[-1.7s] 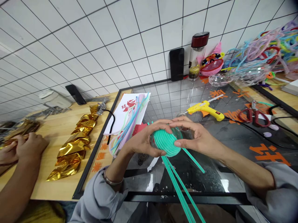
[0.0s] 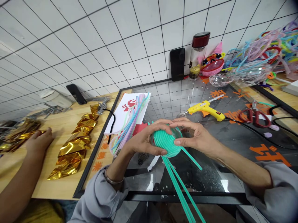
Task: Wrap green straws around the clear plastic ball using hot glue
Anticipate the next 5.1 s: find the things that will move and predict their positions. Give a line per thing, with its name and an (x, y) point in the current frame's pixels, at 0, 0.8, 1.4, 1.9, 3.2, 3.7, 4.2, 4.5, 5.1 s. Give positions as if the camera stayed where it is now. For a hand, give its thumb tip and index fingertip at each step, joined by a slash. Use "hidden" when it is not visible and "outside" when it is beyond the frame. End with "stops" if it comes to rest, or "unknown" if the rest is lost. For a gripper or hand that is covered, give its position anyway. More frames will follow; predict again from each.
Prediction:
left hand: (167, 158)/(172, 137) (167, 157)/(171, 137) (167, 157)/(172, 137) (167, 157)/(172, 136) (167, 155)/(173, 136) (168, 155)/(174, 136) (167, 156)/(172, 129) (167, 155)/(169, 127) (168, 156)/(170, 134)
right hand: (172, 143)/(169, 128) (172, 140)/(169, 128) (172, 137)/(170, 128) (173, 137)/(170, 128) (171, 135)/(171, 128) stops

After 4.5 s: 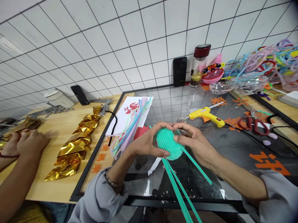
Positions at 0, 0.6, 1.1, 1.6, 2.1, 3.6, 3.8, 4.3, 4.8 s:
left hand: (168, 159)/(171, 131) (169, 160)/(172, 138) (167, 157)/(173, 136) (166, 155)/(172, 136) (165, 156)/(172, 137) (168, 151)/(172, 137) (168, 152)/(172, 138) (168, 153)/(173, 138) (171, 152)/(171, 138)
right hand: (174, 139)/(173, 131) (173, 139)/(173, 133) (173, 138)/(173, 132) (173, 142)/(171, 131) (174, 144)/(171, 131) (178, 152)/(179, 150) (183, 149)/(178, 150) (187, 147)/(176, 150) (184, 150)/(174, 151)

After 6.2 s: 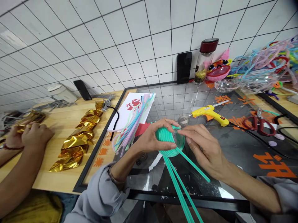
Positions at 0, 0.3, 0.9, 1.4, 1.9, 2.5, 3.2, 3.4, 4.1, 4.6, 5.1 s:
clear plastic ball wrapped in green straws: (170, 141) (170, 141) (170, 140) (170, 139) (172, 139) (171, 137) (171, 137) (171, 137) (170, 134) (169, 132) (168, 132)
yellow hot glue gun: (209, 112) (209, 112) (209, 112) (209, 112) (209, 112) (209, 112) (209, 112) (209, 112) (209, 112) (206, 111) (205, 107)
left hand: (177, 149)/(173, 136) (176, 149)/(172, 136) (177, 150)/(174, 136) (176, 156)/(174, 132) (174, 166)/(176, 131) (175, 156)/(177, 121) (176, 156)/(176, 120) (175, 157)/(177, 121) (174, 143)/(171, 121) (174, 136)/(169, 120) (171, 136)/(168, 119)
right hand: (188, 140)/(177, 135) (187, 136)/(176, 130) (186, 138)/(172, 131) (186, 138)/(172, 129) (185, 136)/(173, 128) (185, 133)/(173, 124) (185, 133)/(177, 123) (185, 132)/(180, 119) (190, 125)/(186, 117) (203, 115)/(211, 113) (204, 113)/(209, 108)

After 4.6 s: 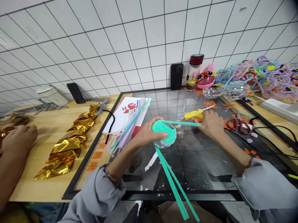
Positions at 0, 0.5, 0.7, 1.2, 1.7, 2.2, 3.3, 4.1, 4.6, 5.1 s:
yellow hot glue gun: (197, 115) (195, 111) (190, 113) (186, 114) (186, 114) (186, 113) stops
right hand: (194, 118)/(201, 116) (194, 116)/(199, 112) (190, 119)/(194, 114) (185, 120)/(190, 117) (185, 120)/(191, 116) (186, 120)/(191, 116) (189, 119)/(193, 115) stops

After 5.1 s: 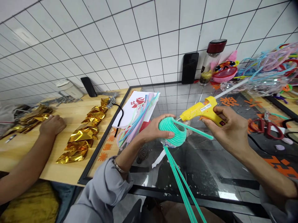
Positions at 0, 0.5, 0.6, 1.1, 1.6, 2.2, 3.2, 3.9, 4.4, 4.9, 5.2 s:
yellow hot glue gun: (203, 110) (204, 109) (204, 109) (210, 108) (213, 110) stops
left hand: (175, 136)/(175, 118) (175, 136)/(175, 118) (175, 136)/(175, 118) (175, 138)/(176, 119) (176, 139)/(178, 119) (176, 139)/(178, 119) (176, 140)/(174, 121) (177, 140)/(175, 124) (176, 140)/(176, 126) (177, 140)/(175, 127) (176, 140)/(174, 125)
right hand: (203, 118)/(209, 114) (201, 118)/(209, 113) (200, 118)/(208, 113) (207, 111)/(213, 114) (197, 125)/(192, 112) (193, 130)/(183, 129) (192, 133)/(181, 133) (191, 133)/(180, 134) (193, 133)/(180, 134) stops

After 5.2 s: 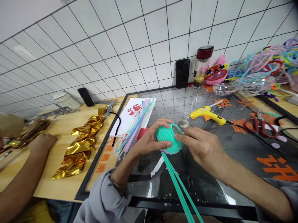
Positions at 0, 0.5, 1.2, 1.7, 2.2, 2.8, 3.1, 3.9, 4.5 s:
left hand: (172, 146)/(170, 131) (172, 146)/(171, 133) (171, 145)/(172, 133) (170, 147)/(170, 133) (169, 147)/(170, 135) (171, 148)/(169, 136) (170, 147)/(170, 136) (171, 149)/(170, 138) (171, 150)/(170, 138)
right hand: (189, 138)/(176, 140) (189, 137)/(176, 139) (188, 138)/(176, 139) (187, 138)/(175, 140) (186, 138)/(174, 140) (185, 139)/(173, 141) (183, 141)/(174, 143) (190, 130)/(179, 126) (179, 136)/(167, 129)

